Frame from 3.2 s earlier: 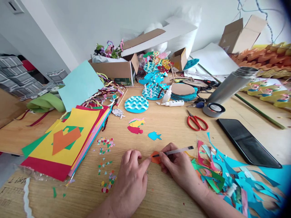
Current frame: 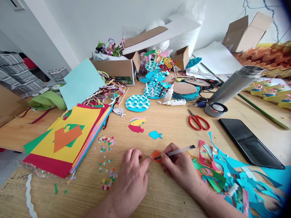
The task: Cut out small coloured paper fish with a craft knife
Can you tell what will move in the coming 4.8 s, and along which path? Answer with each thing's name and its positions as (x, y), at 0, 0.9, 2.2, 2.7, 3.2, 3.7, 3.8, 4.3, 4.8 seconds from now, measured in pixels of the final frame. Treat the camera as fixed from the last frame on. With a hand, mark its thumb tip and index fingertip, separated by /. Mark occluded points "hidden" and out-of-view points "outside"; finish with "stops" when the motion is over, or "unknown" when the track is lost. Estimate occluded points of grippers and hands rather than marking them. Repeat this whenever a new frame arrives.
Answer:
slim grey pen-like craft tool with black ends: (175, 153) (174, 153) (181, 152) (178, 151) (184, 152) (179, 150) (179, 149) (175, 149) (173, 149)
left hand: (141, 168)/(153, 158) (141, 168)/(154, 157) (142, 175)/(160, 161) (146, 176)/(160, 160) (147, 177)/(160, 160) (148, 177)/(160, 161) (148, 178)/(160, 161) (148, 177)/(160, 161) (145, 175)/(159, 161)
right hand: (158, 153)/(165, 159) (159, 154)/(164, 160) (165, 149)/(166, 153) (164, 148)/(166, 154) (166, 147)/(168, 153) (163, 147)/(165, 153) (163, 147)/(164, 152) (162, 147)/(163, 152) (160, 146)/(164, 152)

